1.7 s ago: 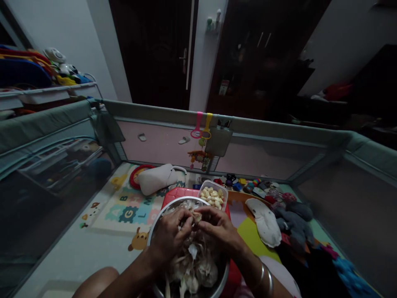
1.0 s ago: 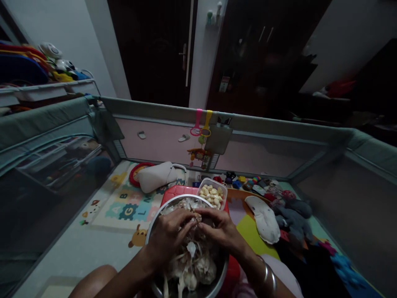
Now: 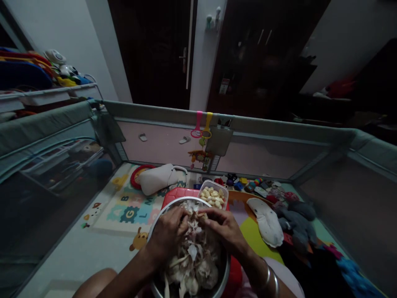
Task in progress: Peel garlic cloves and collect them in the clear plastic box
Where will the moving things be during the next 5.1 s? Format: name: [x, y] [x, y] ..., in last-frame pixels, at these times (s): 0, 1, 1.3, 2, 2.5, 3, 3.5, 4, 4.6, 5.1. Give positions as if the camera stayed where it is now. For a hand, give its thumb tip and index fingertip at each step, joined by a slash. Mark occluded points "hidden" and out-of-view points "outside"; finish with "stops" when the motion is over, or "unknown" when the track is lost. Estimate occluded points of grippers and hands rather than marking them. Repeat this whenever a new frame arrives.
garlic clove: [200, 216] [194, 219] [192, 218] [198, 214] [206, 212] [197, 216] [194, 220] [196, 216] [204, 212] [198, 220]
left hand: [185, 216]/[189, 220] [192, 221]/[197, 222] [189, 218]/[191, 225] [186, 210]/[189, 218] [187, 215]/[186, 226] [192, 217]/[194, 223] [190, 221]/[194, 228] [190, 221]/[193, 229] [187, 221]/[186, 228] [191, 222]/[197, 219]
right hand: [203, 220]/[198, 213] [199, 226]/[191, 210] [196, 225]/[187, 208] [201, 215]/[194, 206] [209, 209]/[203, 203] [199, 220]/[196, 209] [197, 221]/[196, 217] [196, 220]/[193, 209] [204, 215]/[201, 206] [198, 225]/[198, 217]

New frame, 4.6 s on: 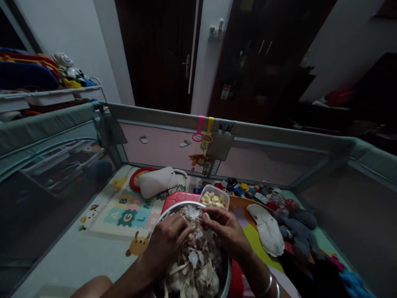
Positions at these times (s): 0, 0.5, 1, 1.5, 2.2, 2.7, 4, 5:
garlic clove: [205, 217] [199, 226] [197, 229] [198, 231] [196, 230] [200, 221] [197, 222] [199, 219]
left hand: [188, 226]/[187, 234] [193, 228]/[198, 225] [194, 228]/[196, 237] [196, 229]/[198, 238] [192, 225]/[194, 234] [192, 222]/[194, 232] [193, 225]/[199, 225] [188, 223]/[191, 230]
right hand: [205, 220]/[203, 211] [200, 231]/[199, 222] [198, 235]/[198, 230] [200, 235]/[197, 232] [198, 234]/[197, 231] [201, 224]/[202, 216] [202, 225]/[199, 223] [202, 220]/[199, 215]

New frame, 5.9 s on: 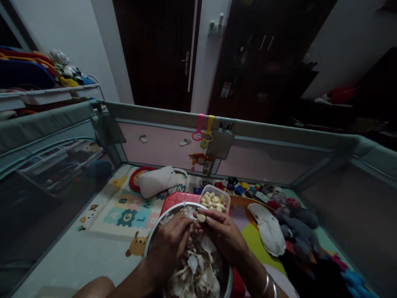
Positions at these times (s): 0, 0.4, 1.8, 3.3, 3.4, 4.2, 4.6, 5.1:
garlic clove: [201, 218] [201, 220] [196, 225] [227, 200] hidden hidden hidden hidden
left hand: [188, 227]/[198, 223] [188, 226]/[199, 220] [190, 234]/[200, 219] [186, 225]/[189, 226] [184, 224]/[187, 225] [187, 243]/[196, 237] [186, 225]/[189, 226] [192, 229]/[190, 233]
right hand: [207, 219]/[201, 211] [205, 221]/[200, 214] [201, 224]/[199, 220] [228, 199]/[230, 198] [228, 200]/[228, 201] [194, 239]/[189, 238] [198, 229]/[191, 229] [197, 233]/[192, 231]

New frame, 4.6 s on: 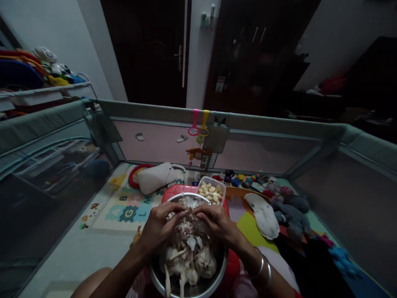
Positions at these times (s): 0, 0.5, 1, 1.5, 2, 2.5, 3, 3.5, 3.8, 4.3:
garlic clove: hidden [194, 216] [205, 205] [202, 208] [199, 214] [197, 220] [196, 221] [195, 219] [207, 206] [198, 213]
left hand: [185, 212]/[188, 213] [190, 215]/[189, 219] [194, 223]/[192, 227] [190, 221]/[196, 217] [194, 218]/[200, 215] [192, 219]/[197, 221] [190, 217]/[194, 223] [190, 213]/[191, 223] [187, 212]/[189, 219] [189, 217]/[199, 210]
right hand: [197, 215]/[190, 215] [195, 218]/[191, 217] [204, 205]/[201, 195] [203, 208]/[198, 204] [198, 217]/[197, 210] [195, 219]/[192, 220] [196, 221]/[189, 219] [197, 222]/[191, 219] [208, 205]/[205, 202] [199, 215]/[200, 215]

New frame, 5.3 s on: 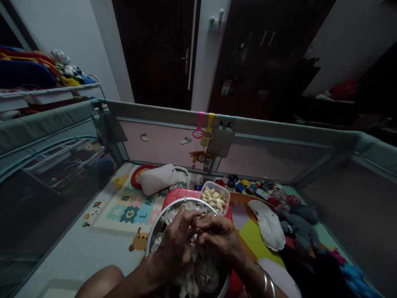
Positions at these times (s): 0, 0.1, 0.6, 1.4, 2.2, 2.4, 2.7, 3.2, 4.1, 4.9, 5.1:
garlic clove: [198, 223] [198, 223] [201, 222] [201, 215] [197, 220] [199, 220] [199, 218] [206, 211] [199, 219] [195, 222] [205, 213]
left hand: [189, 229]/[204, 215] [188, 231]/[203, 214] [190, 233]/[207, 221] [194, 222]/[202, 219] [192, 220]/[196, 226] [193, 220]/[197, 228] [194, 220]/[197, 226] [193, 220]/[195, 229] [194, 220]/[199, 220] [191, 219]/[193, 226] [190, 217]/[191, 225]
right hand: [200, 240]/[203, 227] [199, 240]/[202, 228] [204, 219]/[203, 217] [204, 216]/[202, 210] [200, 223]/[198, 219] [201, 220]/[199, 215] [200, 220]/[198, 212] [208, 212]/[205, 206] [199, 221]/[197, 215] [199, 227]/[193, 219] [208, 212]/[204, 207]

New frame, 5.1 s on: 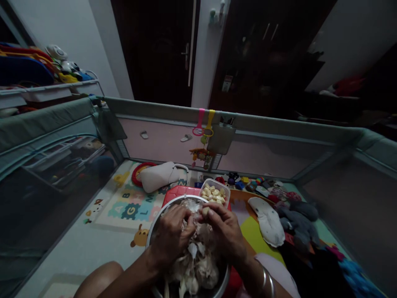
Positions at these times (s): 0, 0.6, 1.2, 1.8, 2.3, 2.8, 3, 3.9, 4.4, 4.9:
garlic clove: [205, 211] [201, 216] [198, 220] [198, 224] [198, 220] [206, 214] [206, 211] [202, 213] [200, 218] [198, 223]
left hand: [189, 215]/[191, 222] [193, 222]/[201, 215] [194, 225]/[201, 223] [193, 220]/[197, 227] [191, 218]/[194, 224] [192, 221]/[195, 227] [192, 225]/[195, 231] [195, 224]/[202, 217] [195, 225]/[201, 225] [190, 217]/[194, 222]
right hand: [208, 210]/[204, 205] [202, 219]/[201, 213] [200, 224]/[197, 222] [200, 225]/[199, 224] [200, 223]/[198, 216] [205, 214]/[204, 215] [207, 209]/[207, 213] [204, 210]/[201, 209] [203, 214]/[202, 221] [202, 220]/[199, 218]

